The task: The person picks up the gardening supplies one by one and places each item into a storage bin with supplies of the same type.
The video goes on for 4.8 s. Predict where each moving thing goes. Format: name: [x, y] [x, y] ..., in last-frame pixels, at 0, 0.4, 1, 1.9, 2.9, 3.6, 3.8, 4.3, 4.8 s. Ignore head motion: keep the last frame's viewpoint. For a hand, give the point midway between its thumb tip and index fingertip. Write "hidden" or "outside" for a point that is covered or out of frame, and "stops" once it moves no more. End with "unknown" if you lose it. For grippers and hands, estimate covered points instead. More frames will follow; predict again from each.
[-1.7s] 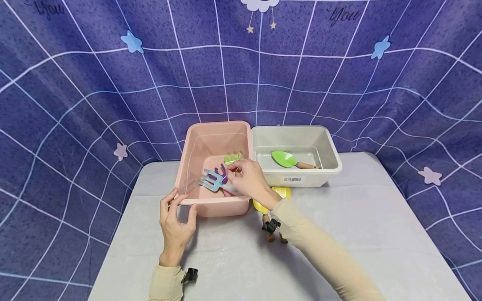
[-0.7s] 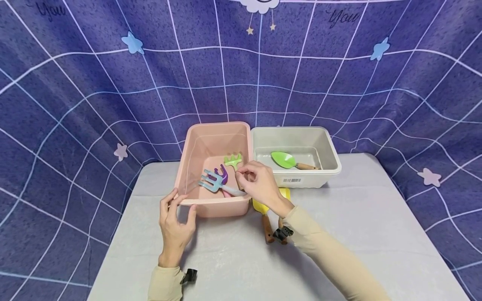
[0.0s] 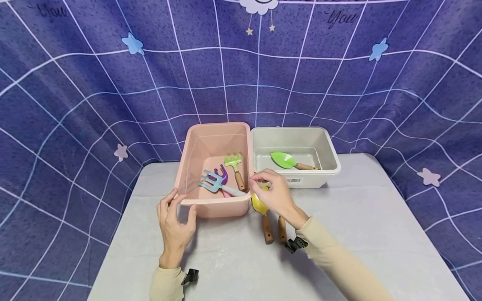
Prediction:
yellow toy shovel with wooden handle: [282, 222] [282, 222] [282, 222] [282, 222] [282, 222] [282, 222] [282, 222] [282, 222] [288, 213]
left hand: [185, 200] [185, 200] [182, 197] [201, 207] [235, 220] [257, 219] [263, 219] [268, 209] [268, 201]
right hand: [245, 182] [251, 187] [256, 192] [262, 197] [271, 208] [276, 216] stops

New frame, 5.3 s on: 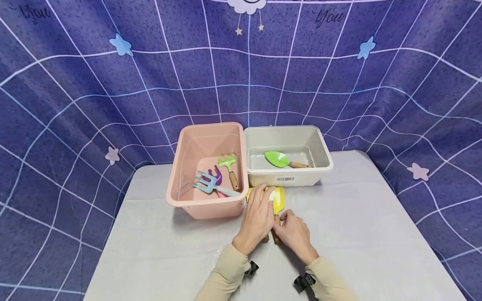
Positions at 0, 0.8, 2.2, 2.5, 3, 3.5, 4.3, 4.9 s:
yellow toy shovel with wooden handle: [277, 210] [277, 209] [279, 211] [280, 211] [282, 211] [285, 213] [290, 213] [293, 213]
left hand: [267, 195] [265, 183] [265, 172] stops
right hand: [271, 221] [273, 223] [281, 222] [281, 222] [283, 220] [288, 220] [295, 221] [298, 220]

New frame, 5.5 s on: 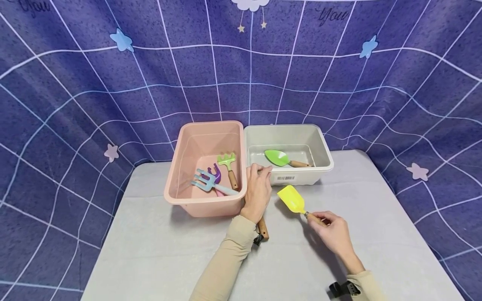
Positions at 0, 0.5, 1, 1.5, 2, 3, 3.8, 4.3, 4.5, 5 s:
yellow toy shovel with wooden handle: [300, 209] [308, 206] [310, 202] [310, 200] [310, 196] [308, 186] [306, 179] [304, 175] [304, 171] [304, 167]
right hand: [304, 217] [311, 214] [315, 210] [315, 208] [314, 204] [315, 193] [313, 186] [310, 180] [309, 177] [309, 171]

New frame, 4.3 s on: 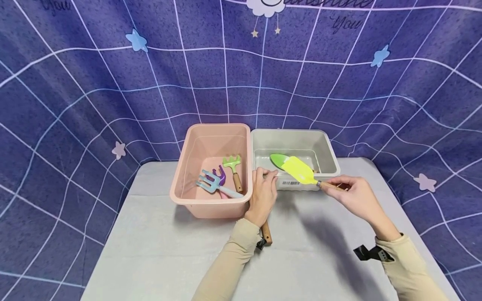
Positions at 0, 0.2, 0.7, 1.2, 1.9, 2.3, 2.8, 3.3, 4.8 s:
yellow toy shovel with wooden handle: [311, 180] [311, 176] [312, 172] [308, 167] [310, 160] [310, 157] [307, 155] [305, 153] [295, 156]
right hand: [317, 186] [316, 183] [317, 177] [315, 172] [318, 165] [316, 160] [314, 158] [310, 157] [299, 159]

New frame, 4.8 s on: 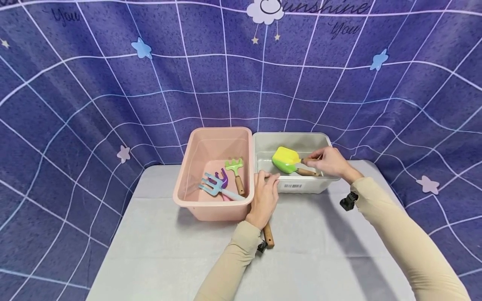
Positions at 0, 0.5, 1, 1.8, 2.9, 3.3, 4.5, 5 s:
yellow toy shovel with wooden handle: [296, 159] [295, 160] [288, 173] hidden hidden hidden hidden hidden
right hand: [301, 162] [299, 163] [301, 161] [300, 162] [304, 167] [305, 169] [306, 175] [307, 176]

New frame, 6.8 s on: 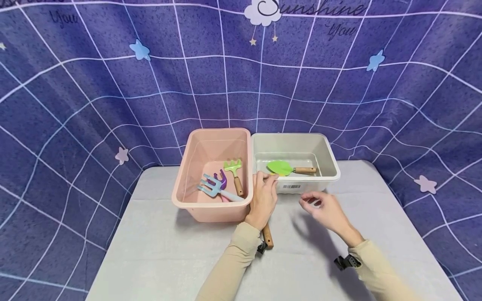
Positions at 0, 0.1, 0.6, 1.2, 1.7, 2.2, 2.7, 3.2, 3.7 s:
right hand: [295, 201] [295, 203] [290, 210] [284, 215] [278, 220] [275, 224] [268, 226] [262, 230] [259, 230]

